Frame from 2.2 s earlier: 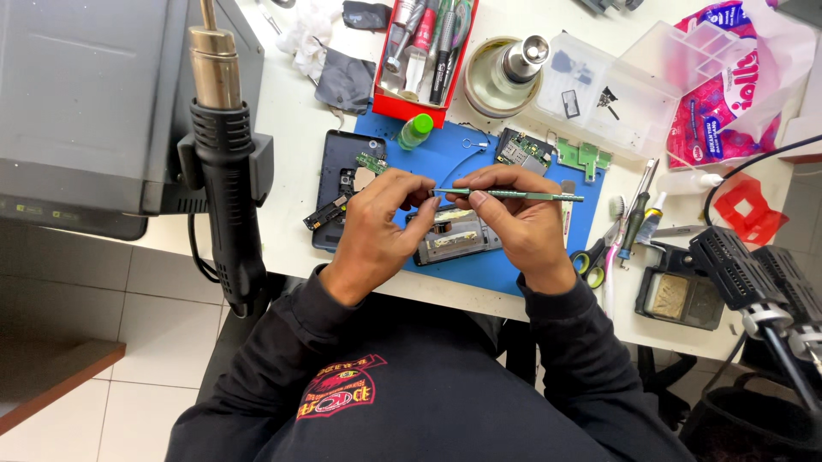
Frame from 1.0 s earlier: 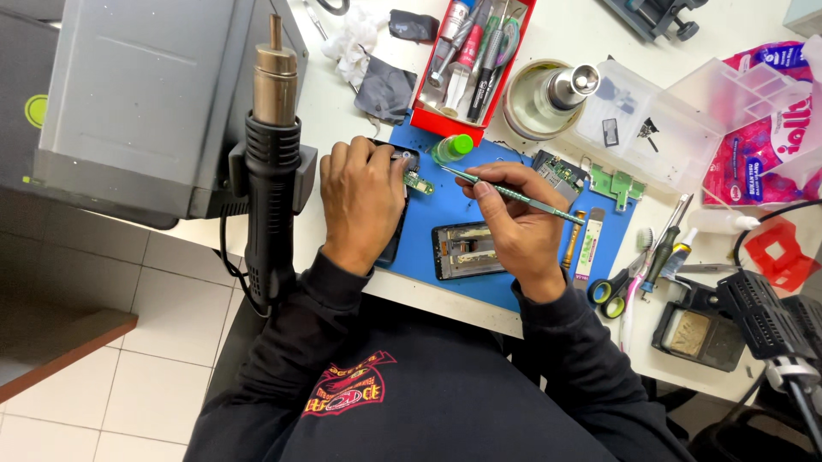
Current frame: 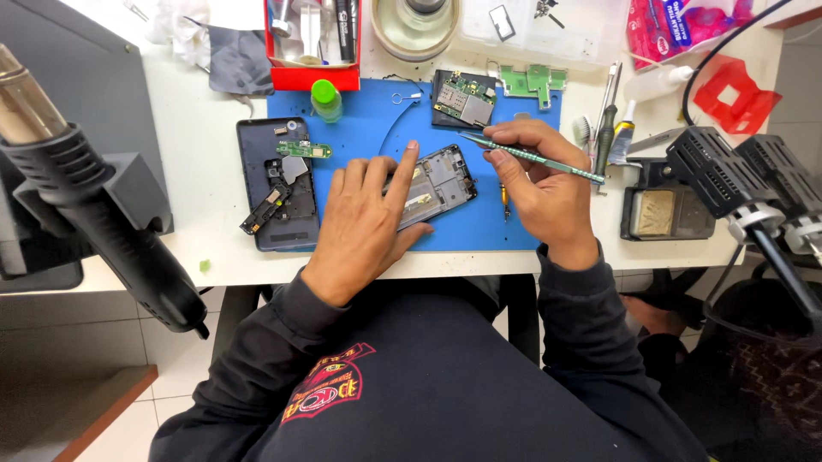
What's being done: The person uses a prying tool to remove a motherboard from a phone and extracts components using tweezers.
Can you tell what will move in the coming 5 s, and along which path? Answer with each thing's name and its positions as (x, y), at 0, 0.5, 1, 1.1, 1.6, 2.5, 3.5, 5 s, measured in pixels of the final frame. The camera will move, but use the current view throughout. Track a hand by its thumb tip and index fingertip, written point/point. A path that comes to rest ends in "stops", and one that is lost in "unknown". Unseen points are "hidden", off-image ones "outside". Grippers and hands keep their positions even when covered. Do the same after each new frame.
green metal tweezers: (534, 158) (518, 175) (485, 191) (483, 189) (467, 195) (458, 196) (456, 194) (349, 165)
grey phone chassis: (424, 190) (419, 184) (421, 172) (421, 171) (422, 169) (423, 170) (420, 171) (418, 213)
left hand: (424, 234)/(417, 145) (422, 220)/(408, 164) (430, 202)/(400, 145) (430, 202)/(400, 145) (432, 199)/(398, 144) (433, 198)/(399, 144) (431, 202)/(396, 146) (418, 214)/(386, 175)
right hand: (496, 149)/(499, 140) (481, 166)/(479, 161) (449, 170)/(453, 165) (448, 170)/(452, 165) (433, 177)/(440, 169) (430, 185)/(437, 174) (429, 180)/(434, 172) (312, 156)/(306, 151)

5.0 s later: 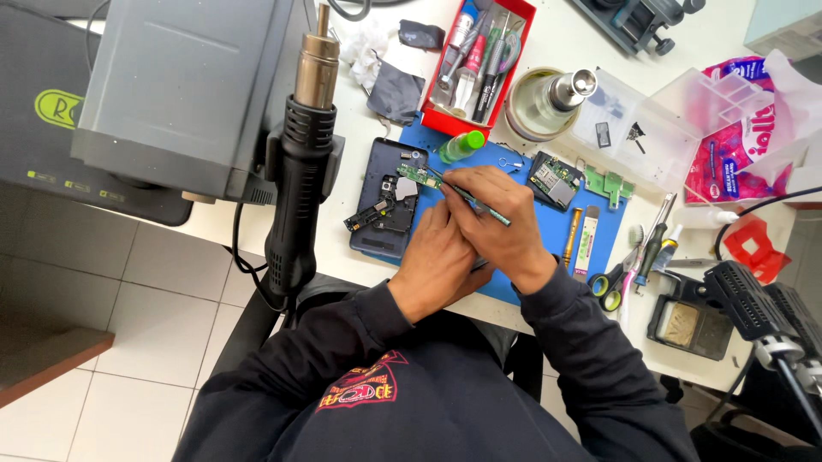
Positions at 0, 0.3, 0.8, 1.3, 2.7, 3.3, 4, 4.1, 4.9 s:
green metal tweezers: (473, 201) (461, 193) (464, 191) (584, 232) (608, 233) (600, 233) (604, 236) (607, 236) (605, 219)
grey phone chassis: (478, 261) (478, 259) (479, 258) (492, 234) (538, 234) (546, 247) (538, 248) (536, 246) (484, 253)
left hand: (488, 261)/(477, 220) (489, 266)/(476, 225) (489, 265)/(475, 222) (490, 267)/(489, 205) (524, 259)/(535, 231) (536, 269)/(539, 247) (526, 272)/(527, 249) (523, 272)/(525, 248) (466, 253)/(448, 244)
right hand: (444, 185)/(443, 179) (436, 182)/(433, 174) (442, 183)/(438, 173) (543, 220)/(551, 211) (606, 253)/(615, 227) (595, 261)/(597, 242) (583, 249)/(590, 240) (589, 246)/(592, 238) (446, 164)/(443, 166)

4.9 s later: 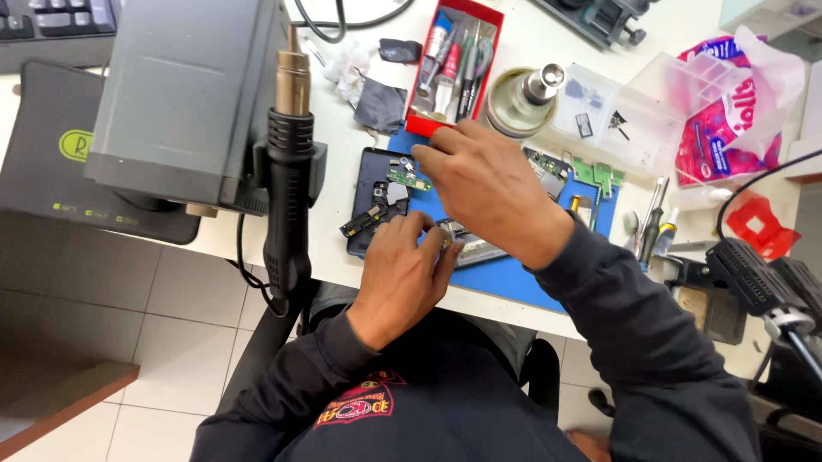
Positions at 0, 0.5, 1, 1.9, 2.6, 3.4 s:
grey phone chassis: (475, 246) (455, 244) (454, 249) (490, 232) (507, 226) (512, 220)
black patterned sheet: (380, 105) (380, 105) (385, 84) (591, 198) (583, 217) (587, 214)
left hand: (458, 248)/(439, 240) (433, 239)/(422, 244) (436, 241)/(431, 235) (477, 275)/(468, 220) (489, 254)/(475, 202) (493, 248)/(480, 210)
right hand: (429, 162)/(426, 164) (346, 161)/(354, 127) (345, 169)/(371, 105) (626, 185)/(624, 173) (624, 220)/(625, 200) (566, 243)/(569, 235)

